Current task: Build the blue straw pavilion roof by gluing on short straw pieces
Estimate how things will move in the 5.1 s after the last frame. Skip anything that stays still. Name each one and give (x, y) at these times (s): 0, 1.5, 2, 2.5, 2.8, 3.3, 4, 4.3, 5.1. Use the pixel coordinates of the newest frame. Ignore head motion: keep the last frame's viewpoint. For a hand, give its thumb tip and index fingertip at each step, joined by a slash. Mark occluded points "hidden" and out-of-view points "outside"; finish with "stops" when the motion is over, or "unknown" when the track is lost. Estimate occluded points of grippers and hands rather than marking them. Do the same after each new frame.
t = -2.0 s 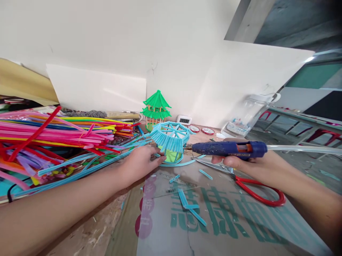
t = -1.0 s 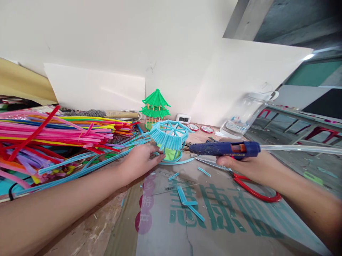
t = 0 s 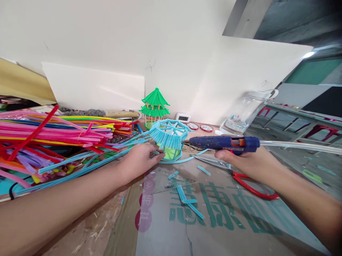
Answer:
dark blue hot glue gun: (224, 144) hidden (200, 119) (195, 124) (199, 125) stops
short blue straw piece: hidden hidden hidden hidden hidden (178, 170) (196, 138) (190, 141) (189, 142)
left hand: (164, 155)/(162, 155) (163, 155)/(162, 155) (157, 150)/(154, 152) (159, 156)/(165, 160) (168, 171)/(179, 169) (170, 171)/(178, 167) (159, 151)/(156, 153) (164, 155)/(163, 158) (159, 149)/(156, 154)

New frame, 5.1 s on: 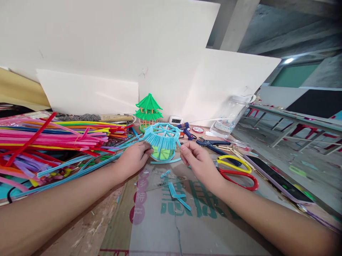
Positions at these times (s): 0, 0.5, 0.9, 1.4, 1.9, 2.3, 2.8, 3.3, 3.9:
right hand: (181, 146)/(184, 157) (179, 146)/(183, 157) (176, 146)/(182, 159) (185, 146)/(183, 142) (177, 154)/(172, 137) (175, 156)/(173, 136) (185, 144)/(181, 139) (181, 152)/(179, 148) (181, 151)/(180, 150)

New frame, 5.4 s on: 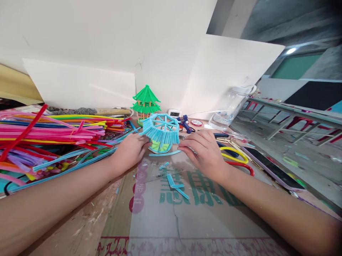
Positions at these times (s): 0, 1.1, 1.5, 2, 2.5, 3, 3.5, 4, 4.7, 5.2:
left hand: (150, 144)/(147, 147) (150, 144)/(147, 147) (150, 145)/(148, 147) (151, 144)/(153, 143) (150, 144)/(152, 144) (150, 144)/(151, 145) (150, 145)/(147, 148) (151, 145)/(147, 149) (148, 143)/(148, 144) (147, 144)/(147, 146)
right hand: (180, 148)/(180, 146) (182, 139)/(180, 138) (182, 139)/(179, 139) (179, 138)/(176, 136) (178, 140)/(177, 136) (179, 137)/(177, 137) (179, 152)/(183, 143) (177, 146)/(180, 145) (179, 144)/(179, 155) (179, 144)/(181, 158)

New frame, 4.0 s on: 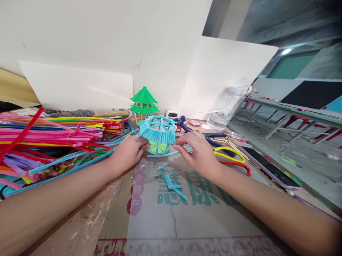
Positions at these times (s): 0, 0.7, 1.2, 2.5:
right hand: (175, 146)/(177, 146) (175, 145)/(176, 156) (176, 145)/(178, 158) (180, 142)/(178, 141)

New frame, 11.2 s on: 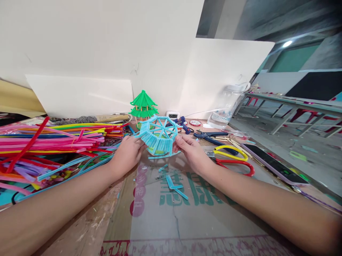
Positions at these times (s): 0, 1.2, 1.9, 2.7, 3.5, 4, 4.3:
left hand: (145, 146)/(145, 148) (146, 146)/(147, 147) (143, 143)/(143, 147) (148, 148)/(143, 147) (151, 149)/(150, 153) (152, 151)/(150, 153) (141, 143)/(143, 144)
right hand: (175, 137)/(174, 147) (169, 144)/(172, 155) (170, 142)/(171, 145) (168, 147)/(171, 152) (169, 147)/(167, 150) (169, 146)/(165, 146) (168, 147)/(164, 147)

